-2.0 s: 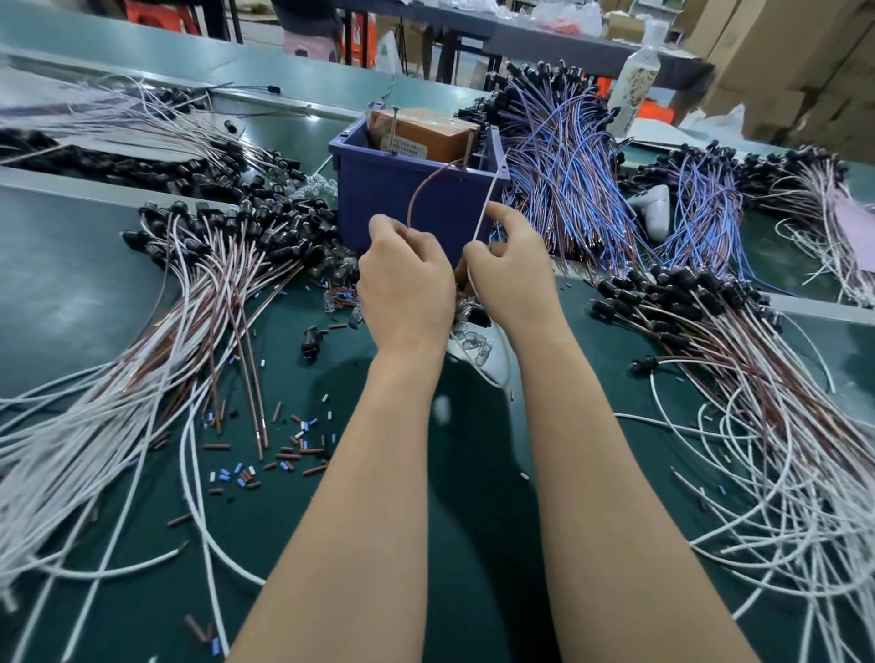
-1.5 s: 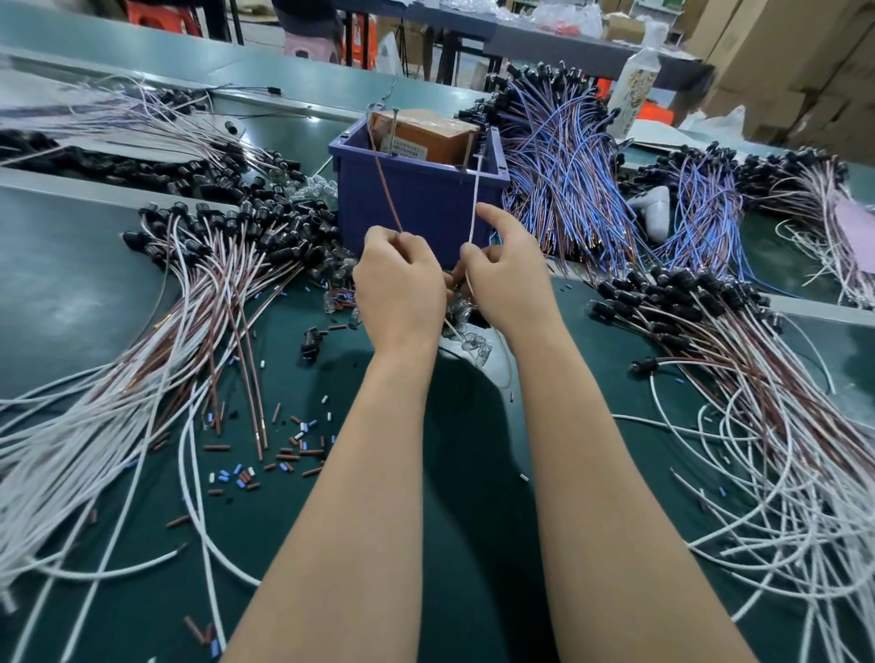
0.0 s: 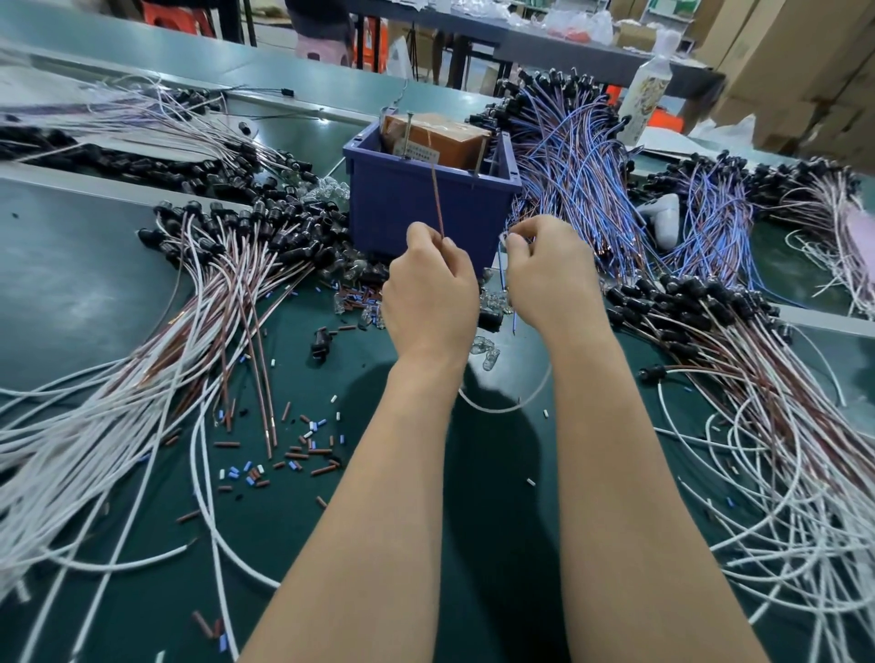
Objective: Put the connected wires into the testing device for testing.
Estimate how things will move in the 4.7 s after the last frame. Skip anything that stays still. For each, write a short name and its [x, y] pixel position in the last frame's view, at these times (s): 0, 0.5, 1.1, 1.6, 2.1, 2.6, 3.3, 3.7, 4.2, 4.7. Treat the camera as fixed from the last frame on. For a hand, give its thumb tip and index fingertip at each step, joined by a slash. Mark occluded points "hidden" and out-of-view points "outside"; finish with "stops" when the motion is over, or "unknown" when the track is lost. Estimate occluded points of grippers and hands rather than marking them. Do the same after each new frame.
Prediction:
black bulb socket with brown and white wires: [481, 358] [496, 357] [514, 354] [447, 323] [419, 314] [439, 308] stops
left hand: [447, 234]/[444, 248] [457, 255]/[459, 245] [486, 259]/[486, 269] [404, 201]/[419, 208] [367, 251]/[371, 247] [387, 254]/[403, 257] [400, 233]/[404, 227] stops
right hand: [512, 231]/[508, 233] [525, 265]/[505, 244] [521, 251]/[513, 233] [544, 217]/[530, 186] [548, 224]/[530, 200] [536, 228]/[518, 192] [518, 240]/[494, 200] [503, 254]/[477, 204] [505, 251]/[473, 197] [506, 249]/[473, 196]

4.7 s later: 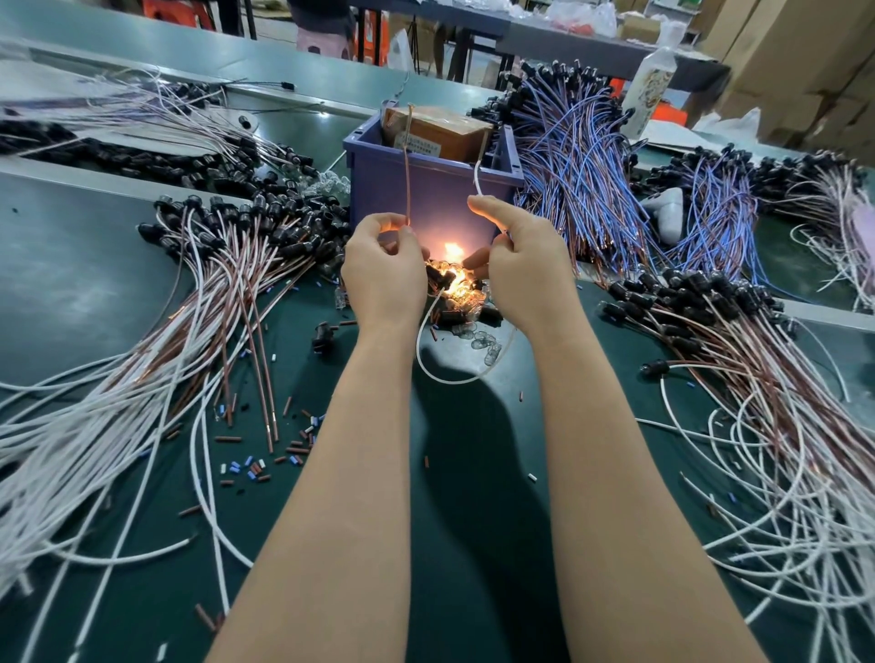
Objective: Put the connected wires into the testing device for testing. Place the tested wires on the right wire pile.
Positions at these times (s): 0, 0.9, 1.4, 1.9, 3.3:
black bulb socket with brown and white wires: [437, 298] [452, 325] [452, 322] [459, 324] outside
left hand: [404, 227]/[409, 217] [434, 288]/[441, 300] [438, 303]/[438, 313] [447, 295]/[432, 311] outside
right hand: [507, 243]/[475, 189] [466, 304]/[440, 295] [462, 297]/[430, 288] [473, 289]/[443, 289] outside

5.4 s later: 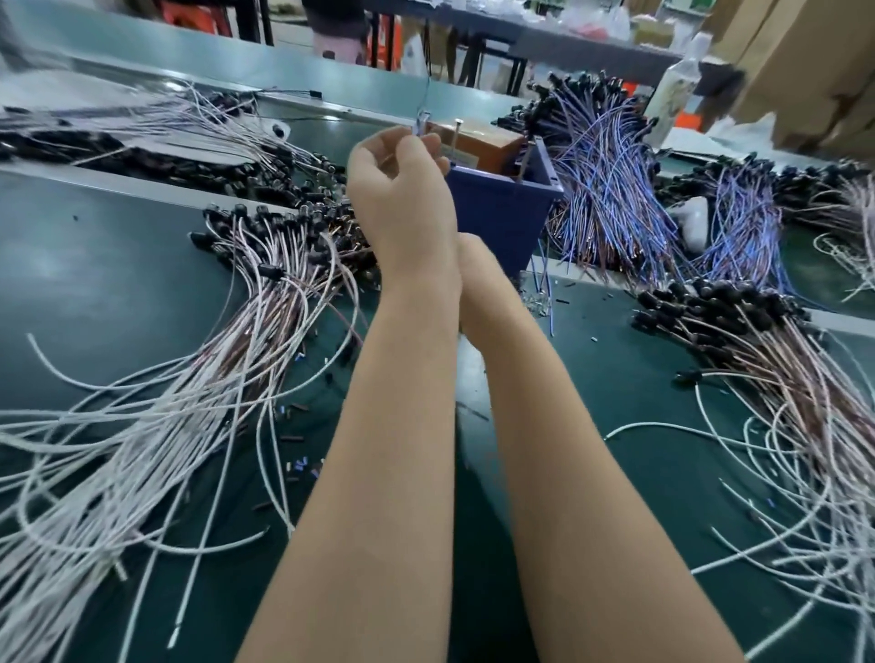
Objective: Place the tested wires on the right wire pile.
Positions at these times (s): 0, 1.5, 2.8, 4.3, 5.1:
black bulb socket with brown and white wires: [353, 280] [577, 198] [533, 287] [491, 328] [509, 286]
left hand: [408, 156]/[415, 134] [563, 214]/[596, 209] [518, 242]/[526, 252] [457, 220]/[479, 233] [425, 227]/[427, 216]
right hand: [410, 262]/[417, 274] [567, 211]/[538, 232] [536, 250]/[534, 255] [520, 256]/[520, 261] [526, 252]/[523, 220]

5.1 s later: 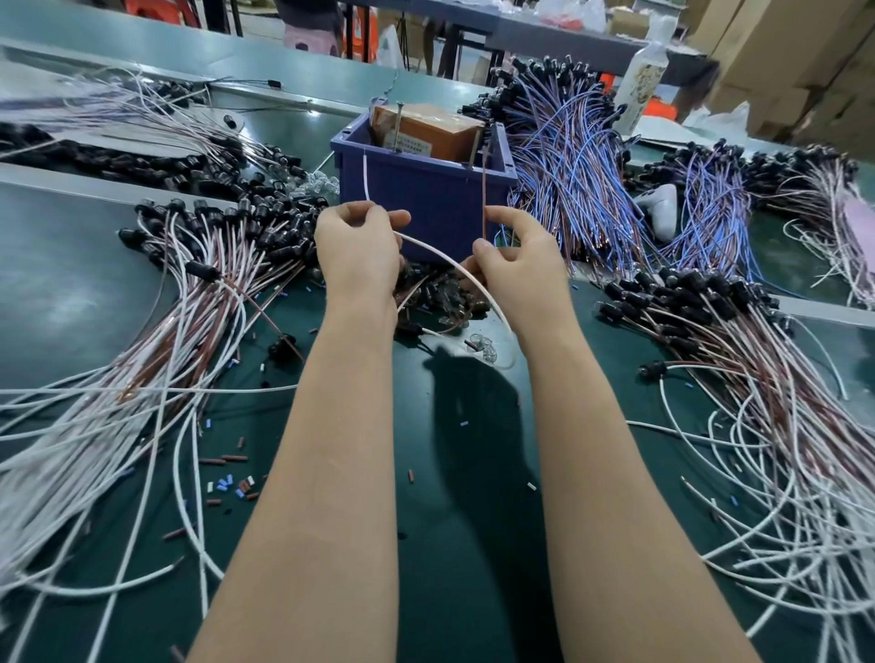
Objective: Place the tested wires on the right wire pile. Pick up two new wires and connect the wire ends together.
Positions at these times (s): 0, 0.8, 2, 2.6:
black bulb socket with brown and white wires: [465, 280] [464, 301] [461, 333] [473, 276]
left hand: [372, 219]/[372, 207] [395, 205]/[401, 192] [430, 216]/[438, 198] [444, 212]/[449, 209]
right hand: [482, 244]/[478, 210] [488, 230]/[486, 211] [473, 293]/[457, 289] [477, 239]/[481, 243]

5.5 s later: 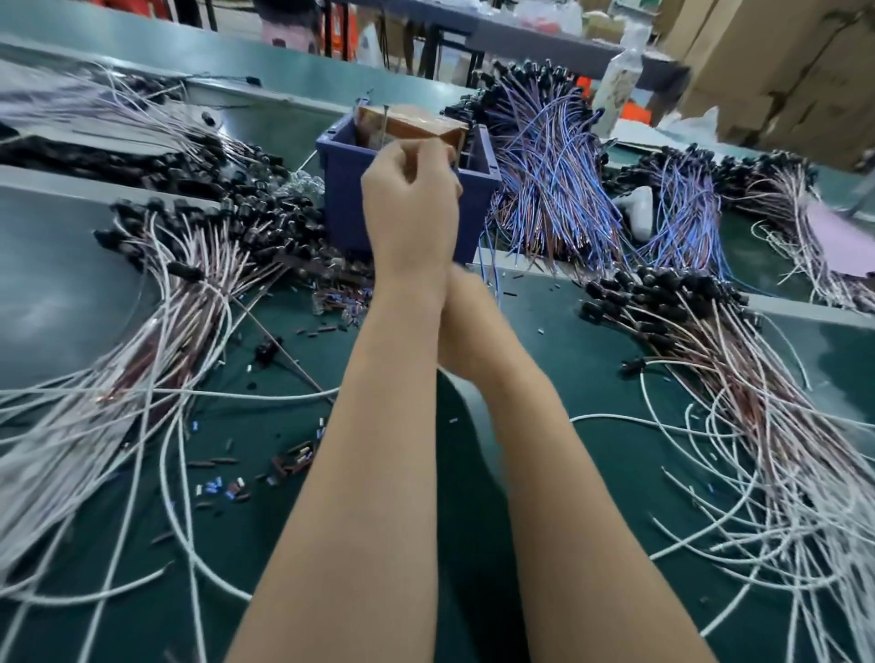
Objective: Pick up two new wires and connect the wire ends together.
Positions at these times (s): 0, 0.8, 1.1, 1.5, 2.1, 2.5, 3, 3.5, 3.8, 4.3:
black bulb socket with brown and white wires: [448, 260] [469, 306] [462, 321] [460, 325] [457, 316] [426, 252] [401, 262] [477, 273] [473, 278] [423, 315]
left hand: [433, 152]/[454, 162] [468, 166]/[485, 171] [470, 182]/[483, 193] [490, 250]/[502, 266] [466, 191]/[487, 205] [393, 144]/[405, 143] [362, 116]/[382, 116] [404, 161]/[416, 168] [411, 173]/[408, 179] [417, 191]/[422, 200]
right hand: [415, 286]/[406, 281] [497, 216]/[499, 216] [474, 254]/[469, 258] [517, 207]/[499, 224] [467, 276]/[464, 274] [393, 348]/[392, 352] [386, 261]/[394, 308] [500, 183]/[458, 219] [495, 201]/[470, 210] [477, 234]/[493, 224]

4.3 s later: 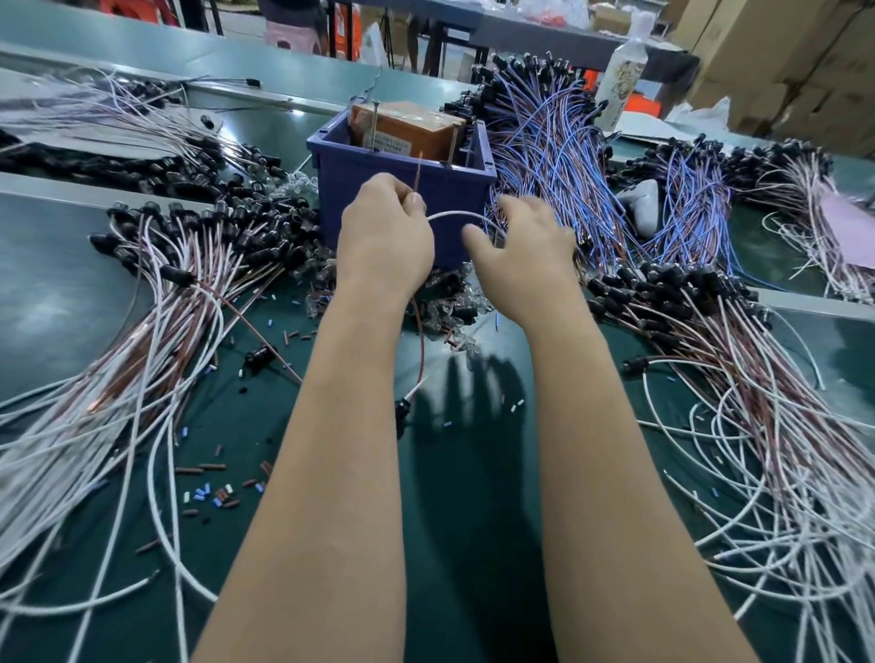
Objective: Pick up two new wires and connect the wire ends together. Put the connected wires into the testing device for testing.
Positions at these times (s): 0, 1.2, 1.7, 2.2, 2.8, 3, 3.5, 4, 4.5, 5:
black bulb socket with brown and white wires: [418, 314] [456, 340] [473, 354] [443, 359] [459, 325] [465, 321] [448, 364] [433, 370] [425, 376] [424, 378]
left hand: [409, 188]/[415, 197] [418, 214]/[435, 218] [486, 252]/[498, 270] [490, 268]/[497, 286] [408, 193]/[425, 199] [412, 194]/[432, 203] [420, 192]/[428, 196] [416, 256]/[417, 271] [362, 199]/[371, 216] [377, 212]/[391, 231]
right hand: [472, 231]/[489, 221] [448, 283]/[436, 294] [525, 208]/[500, 220] [539, 225]/[516, 230] [434, 221]/[415, 258] [414, 237]/[402, 252] [419, 228]/[403, 231] [438, 232]/[429, 237] [452, 236]/[462, 176] [437, 248]/[434, 197]

